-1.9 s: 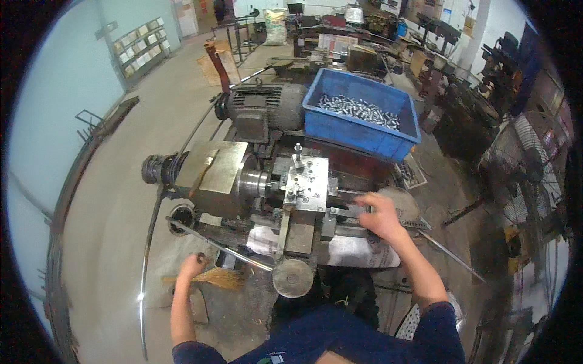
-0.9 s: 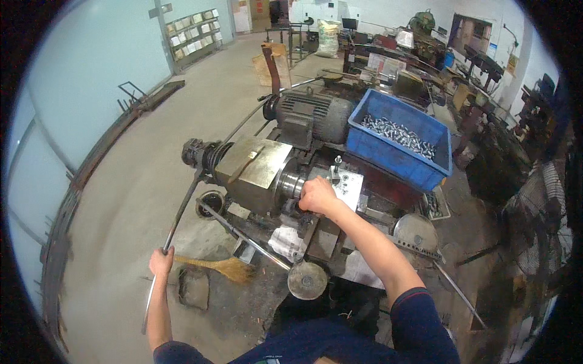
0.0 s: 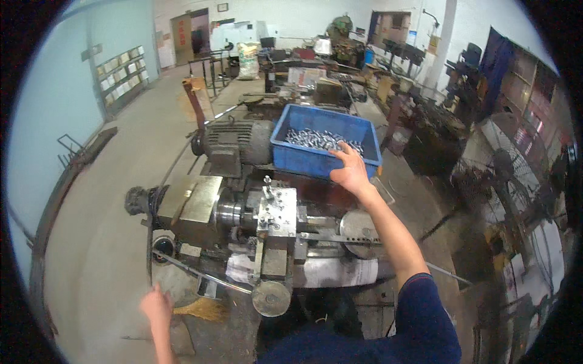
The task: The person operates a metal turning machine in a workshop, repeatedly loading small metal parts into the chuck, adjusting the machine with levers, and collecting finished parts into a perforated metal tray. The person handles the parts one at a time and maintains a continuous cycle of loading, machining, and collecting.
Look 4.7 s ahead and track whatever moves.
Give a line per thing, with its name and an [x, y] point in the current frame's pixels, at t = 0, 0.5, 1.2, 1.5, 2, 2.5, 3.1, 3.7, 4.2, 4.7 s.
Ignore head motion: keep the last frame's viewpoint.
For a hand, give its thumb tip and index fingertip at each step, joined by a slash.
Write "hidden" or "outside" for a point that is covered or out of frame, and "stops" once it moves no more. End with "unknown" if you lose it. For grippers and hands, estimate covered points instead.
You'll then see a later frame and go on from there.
long steel chuck clamping lever: [149, 244] [150, 284] [150, 284] [150, 284] [150, 284] [150, 284] [152, 291] [127, 269] [131, 267] [131, 267]
steel carriage feed lever on large disc: [445, 272] [445, 272] [445, 272] [445, 272] [445, 272] [445, 272] [445, 272] [445, 272] [445, 272] [421, 261]
small metal part: hidden hidden hidden [388, 292] [287, 268] [250, 249] [250, 218] stops
left hand: [171, 295]/[162, 288] [223, 268]/[221, 265] [224, 269]/[222, 267] [246, 272]/[244, 265] [284, 269]/[281, 272] [240, 275]/[236, 261] [165, 325]/[159, 326] [114, 305]/[112, 302] [208, 299]/[198, 290] [184, 285]/[180, 283]
right hand: [336, 175]/[332, 154] [427, 305]/[430, 301] [404, 333]/[409, 332] [392, 301]/[387, 293] [297, 290]/[285, 279] [269, 263]/[262, 256] [254, 225]/[251, 222] [255, 224]/[254, 221] [339, 239]/[335, 230] [427, 273]/[431, 264]

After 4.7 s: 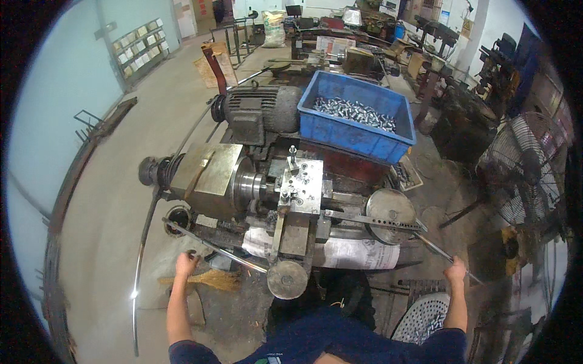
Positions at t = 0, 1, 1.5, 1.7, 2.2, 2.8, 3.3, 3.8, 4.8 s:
long steel chuck clamping lever: [143, 241] [143, 241] [143, 241] [143, 241] [143, 241] [143, 241] [139, 231] [158, 227] [160, 242]
steel carriage feed lever on large disc: [442, 253] [400, 278] [444, 249] [451, 257] stops
left hand: [198, 256]/[194, 253] [197, 234]/[199, 237] [196, 234]/[202, 240] [203, 253]/[197, 254] [221, 263]/[213, 259] [142, 263]/[136, 257] [128, 273]/[122, 276] [163, 291]/[156, 293] [241, 239]/[239, 235]
right hand: [445, 266]/[451, 257] [394, 315]/[397, 312] [441, 256]/[451, 246] [411, 275]/[423, 259] [390, 285]/[391, 275] [313, 201]/[306, 186] [267, 198]/[268, 192] [266, 200]/[265, 194] [440, 298]/[442, 293]

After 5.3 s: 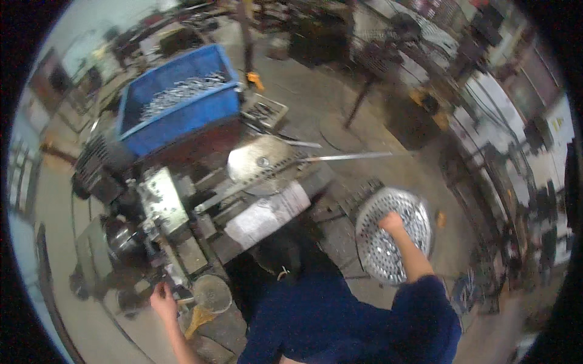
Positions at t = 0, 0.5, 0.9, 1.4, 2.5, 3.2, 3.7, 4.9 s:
long steel chuck clamping lever: [105, 311] [105, 311] [105, 311] [105, 311] [133, 349] [113, 338] stops
steel carriage feed lever on large disc: [348, 157] [348, 157] [348, 157] [348, 157] [348, 157] [348, 157] [348, 157] [320, 214]
small metal part: hidden [314, 209] [193, 267] [197, 272] [142, 226] stops
left hand: [165, 286]/[163, 284] [164, 277]/[168, 274] [189, 262]/[207, 261] [199, 266]/[205, 272] outside outside/[137, 361] [172, 309]/[170, 306] [138, 302]/[146, 304]
right hand: [381, 222]/[384, 223] [327, 214]/[317, 208] [215, 277]/[199, 275] [221, 278]/[206, 275] [154, 230]/[151, 226] [161, 230]/[153, 228] [301, 179]/[294, 169] [346, 248]/[345, 244]

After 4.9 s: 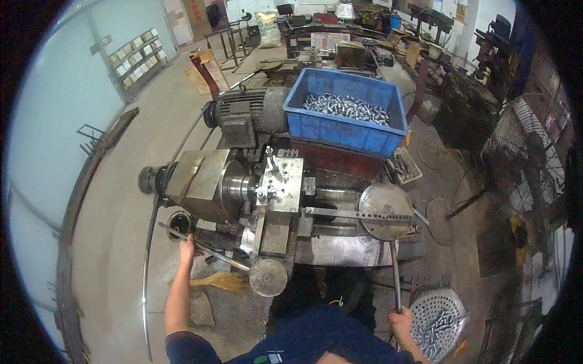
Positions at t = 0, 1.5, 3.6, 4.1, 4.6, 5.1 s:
steel carriage feed lever on large disc: [396, 276] [453, 246] stops
left hand: [191, 233]/[195, 239] [218, 266]/[212, 264] [239, 246]/[237, 244] [241, 233]/[240, 231] [259, 235]/[259, 232] [248, 238]/[248, 241]
right hand: [391, 315]/[393, 311] [391, 239]/[391, 226] [442, 302]/[444, 296] [423, 321]/[427, 322] [492, 317]/[494, 297] [458, 346]/[461, 320]

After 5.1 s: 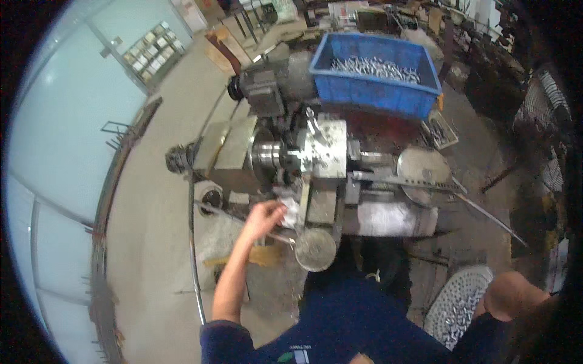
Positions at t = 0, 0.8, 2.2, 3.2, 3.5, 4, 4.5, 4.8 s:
long steel chuck clamping lever: [191, 232] [191, 232] [191, 232] [191, 232] [195, 233] [191, 219] [179, 219] [182, 222]
small metal part: hidden hidden [357, 235] [295, 186] [291, 158] stops
left hand: [285, 210]/[284, 212] [290, 214]/[286, 215] [335, 223]/[340, 232] [267, 227]/[266, 216] [200, 272]/[192, 266] [187, 272]/[183, 273] [182, 241]/[177, 237] [256, 241]/[252, 234]
right hand: [501, 331]/[509, 301] [493, 345]/[514, 304] [377, 253]/[364, 239] [321, 202]/[312, 193] [304, 168]/[302, 163] [301, 169]/[302, 165] [318, 172]/[311, 161] [419, 196]/[416, 182]

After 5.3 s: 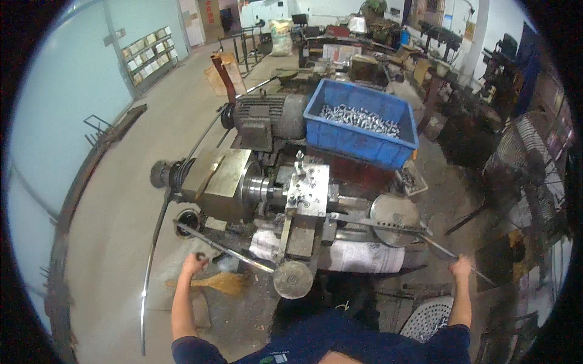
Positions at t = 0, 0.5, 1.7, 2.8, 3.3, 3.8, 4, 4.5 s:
long steel chuck clamping lever: [154, 238] [154, 238] [154, 238] [154, 238] [151, 235] [171, 234] [169, 233] hidden
steel carriage feed lever on large disc: [451, 256] [409, 278] [456, 253] stops
left hand: [206, 259]/[203, 256] [200, 234]/[205, 237] [215, 256]/[209, 256] [153, 260]/[148, 254] [148, 269]/[142, 275] [178, 283]/[170, 287] [176, 280]/[168, 283] [239, 251]/[237, 242]
right hand: [453, 265]/[458, 258] [407, 311]/[408, 309] [419, 275]/[433, 257] [294, 205]/[290, 194] [272, 207]/[273, 201] [288, 195]/[291, 188] [329, 158]/[323, 140] [423, 248]/[423, 236]

